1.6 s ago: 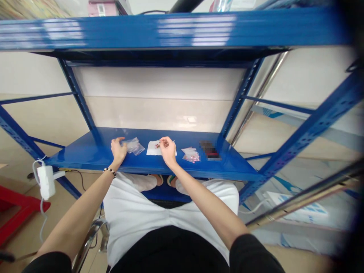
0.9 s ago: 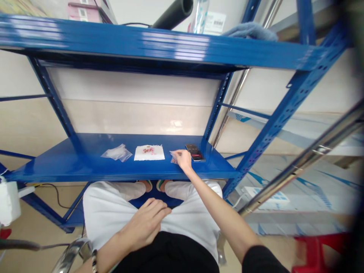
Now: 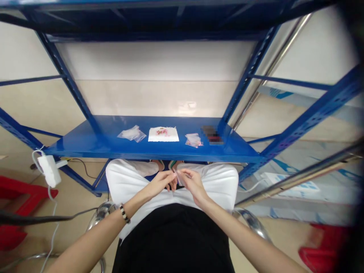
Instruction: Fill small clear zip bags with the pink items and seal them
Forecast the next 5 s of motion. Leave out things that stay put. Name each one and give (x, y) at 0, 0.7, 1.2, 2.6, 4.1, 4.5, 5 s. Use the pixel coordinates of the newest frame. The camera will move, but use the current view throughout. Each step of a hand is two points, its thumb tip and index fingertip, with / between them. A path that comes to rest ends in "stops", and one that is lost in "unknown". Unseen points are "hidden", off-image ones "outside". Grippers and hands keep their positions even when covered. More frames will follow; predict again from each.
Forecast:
left hand: (176, 174)/(176, 183) (176, 175)/(171, 180) (175, 175)/(172, 177) (175, 178)/(172, 179) (168, 178)/(167, 181) (170, 182)/(170, 184) (167, 167)/(169, 170)
right hand: (177, 171)/(177, 174) (177, 172)/(174, 172) (174, 174)/(174, 174) (172, 176)/(172, 178) (173, 178)/(171, 178) (174, 178)/(171, 175) (178, 168)/(176, 167)

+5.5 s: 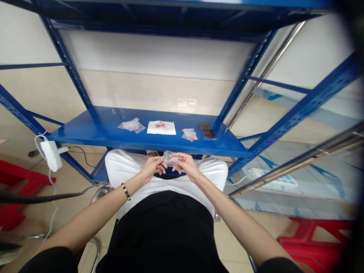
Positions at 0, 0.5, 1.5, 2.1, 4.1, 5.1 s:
small clear zip bag: (169, 159) (151, 112) (150, 117) (154, 115) (160, 114) (163, 113)
left hand: (166, 155)/(166, 161) (145, 111)/(145, 117) (148, 114)/(147, 119) (153, 112)/(152, 116) (160, 112)/(159, 115) (161, 114)/(160, 113)
right hand: (173, 158)/(171, 154) (172, 123)/(171, 117) (169, 125)/(169, 116) (169, 125)/(171, 116) (169, 124)/(168, 119) (167, 120)/(164, 121)

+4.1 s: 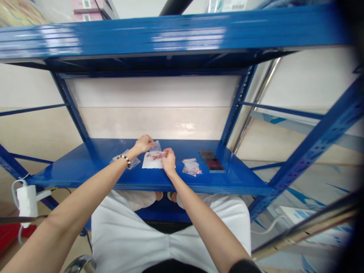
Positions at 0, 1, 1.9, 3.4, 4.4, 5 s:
small clear zip bag: hidden hidden (188, 166) (162, 202) (165, 220) (166, 219)
left hand: (154, 145)/(154, 148) (155, 147)/(155, 145) (127, 183)/(121, 166) (156, 198)/(155, 197) (170, 219)/(161, 218) (171, 222)/(165, 217)
right hand: (166, 157)/(164, 151) (163, 153)/(160, 153) (191, 166)/(189, 160) (170, 201)/(170, 199) (165, 212)/(166, 211) (165, 214)/(165, 213)

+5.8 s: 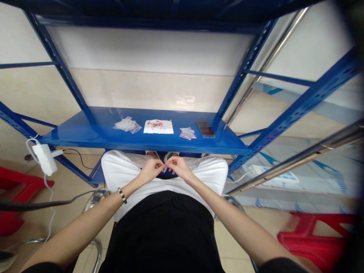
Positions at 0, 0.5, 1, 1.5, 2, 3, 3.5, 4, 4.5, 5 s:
small clear zip bag: (166, 167) (164, 163) (162, 160) (164, 157) (172, 117) (169, 115) (167, 115) (164, 116) (164, 115) (165, 112)
left hand: (166, 165)/(165, 169) (159, 164)/(158, 167) (159, 165)/(158, 167) (159, 154)/(159, 160) (154, 127)/(156, 122) (155, 125)/(156, 119) (157, 125)/(157, 118) (158, 125)/(156, 117) (162, 127)/(158, 120) (160, 123)/(157, 119)
right hand: (166, 163)/(167, 165) (168, 166)/(169, 166) (171, 164)/(168, 159) (168, 158)/(167, 159) (176, 115)/(177, 117) (170, 113)/(171, 115) (167, 112)/(168, 114) (165, 113)/(165, 115) (164, 111)/(165, 114) (170, 105)/(170, 108)

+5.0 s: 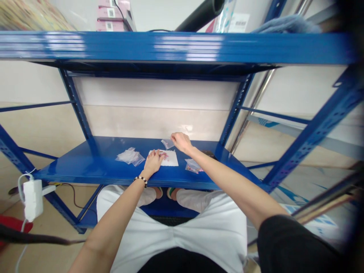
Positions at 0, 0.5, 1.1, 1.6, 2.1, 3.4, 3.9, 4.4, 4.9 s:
small clear zip bag: (168, 143) (176, 150) (167, 146) (184, 151) hidden (184, 156) stops
left hand: (163, 155)/(160, 150) (156, 165)/(161, 163) (161, 167)/(163, 164) (159, 161)/(160, 161) (158, 163)/(160, 163) (155, 165)/(160, 160) (148, 163)/(153, 163) stops
right hand: (173, 137)/(173, 140) (181, 147)/(180, 147) (169, 142)/(167, 144) (189, 146)/(186, 146) (174, 159)/(173, 160) (162, 155)/(161, 155) (159, 160)/(158, 161) (162, 156)/(159, 156) (157, 157)/(156, 157)

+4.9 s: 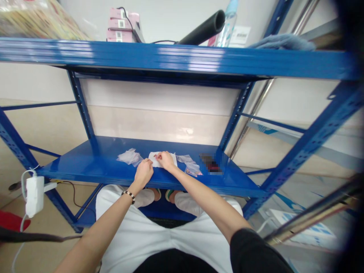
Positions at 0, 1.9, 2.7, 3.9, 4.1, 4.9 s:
small clear zip bag: hidden hidden (191, 166) (169, 199) (168, 196) (171, 203)
left hand: (150, 165)/(154, 165) (152, 164)/(156, 160) (163, 188)/(170, 182) (167, 199)/(166, 193) (161, 191)/(161, 190) (175, 210)/(169, 213)

